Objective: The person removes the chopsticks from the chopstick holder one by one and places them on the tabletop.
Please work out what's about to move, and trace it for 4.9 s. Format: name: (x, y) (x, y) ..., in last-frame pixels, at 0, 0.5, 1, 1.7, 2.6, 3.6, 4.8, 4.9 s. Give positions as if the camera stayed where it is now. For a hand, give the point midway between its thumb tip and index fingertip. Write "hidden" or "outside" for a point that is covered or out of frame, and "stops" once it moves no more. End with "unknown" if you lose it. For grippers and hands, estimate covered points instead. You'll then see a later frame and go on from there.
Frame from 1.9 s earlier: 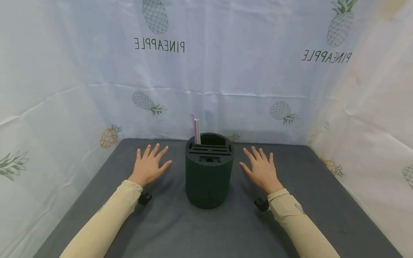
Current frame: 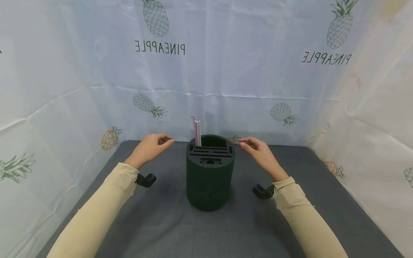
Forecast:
pink chopstick: (196, 136) (196, 136) (196, 136) (196, 137) (176, 92) (164, 177) (166, 190) (166, 191)
left hand: (173, 142) (186, 116) (191, 123) (193, 128) (164, 64) (163, 153) (168, 172) (168, 172)
right hand: (239, 144) (229, 142) (227, 145) unknown

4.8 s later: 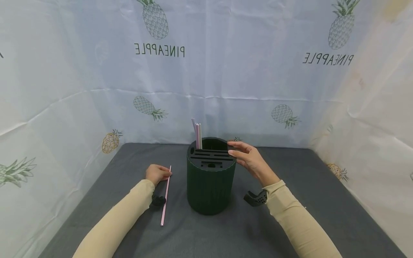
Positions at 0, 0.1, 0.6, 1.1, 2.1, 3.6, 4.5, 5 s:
purple chopstick: (197, 138) (197, 138) (197, 138) (197, 138) (197, 138) (152, 154) (155, 191) (157, 195)
left hand: (169, 175) (169, 176) (168, 165) (176, 122) (195, 132) (149, 128) (156, 168) (160, 175)

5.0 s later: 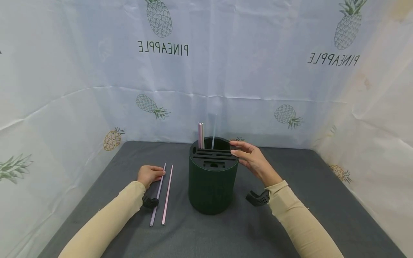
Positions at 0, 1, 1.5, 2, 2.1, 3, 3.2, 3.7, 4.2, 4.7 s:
light blue chopstick: hidden hidden hidden hidden (199, 138) (200, 138) (199, 136) (180, 95) (146, 117) (146, 173)
left hand: (162, 174) (164, 176) (166, 150) (192, 128) (196, 130) (200, 135) (199, 127) (170, 64) (138, 86) (146, 146)

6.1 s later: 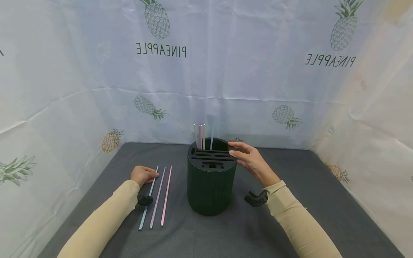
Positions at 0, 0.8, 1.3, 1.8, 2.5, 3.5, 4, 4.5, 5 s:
light green chopstick: (196, 138) (196, 138) (196, 138) (196, 138) (196, 139) (159, 91) (142, 153) (139, 189) (142, 197)
left hand: (155, 176) (154, 176) (165, 137) (191, 131) (196, 139) (146, 67) (141, 128) (141, 168) (146, 178)

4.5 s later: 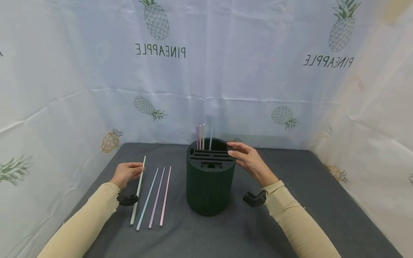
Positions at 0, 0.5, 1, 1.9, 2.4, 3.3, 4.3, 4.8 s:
light green chopstick: (139, 189) (141, 197) (141, 199) stops
purple chopstick: (198, 139) (198, 139) (198, 139) (198, 139) (198, 139) (198, 140) (184, 106) (138, 108)
left hand: (140, 169) (145, 178) (147, 180) (150, 165) (182, 127) (198, 142) (177, 89) (128, 82)

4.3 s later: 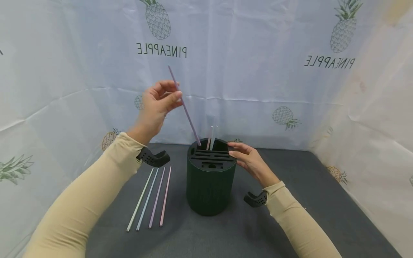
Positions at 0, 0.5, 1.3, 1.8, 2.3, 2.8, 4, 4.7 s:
purple chopstick: (185, 107) (139, 109) (129, 185) (130, 195) (132, 199) (132, 200) stops
left hand: (178, 89) (129, 82) (133, 162) (135, 175) (138, 180) (139, 182) (172, 126) (215, 141)

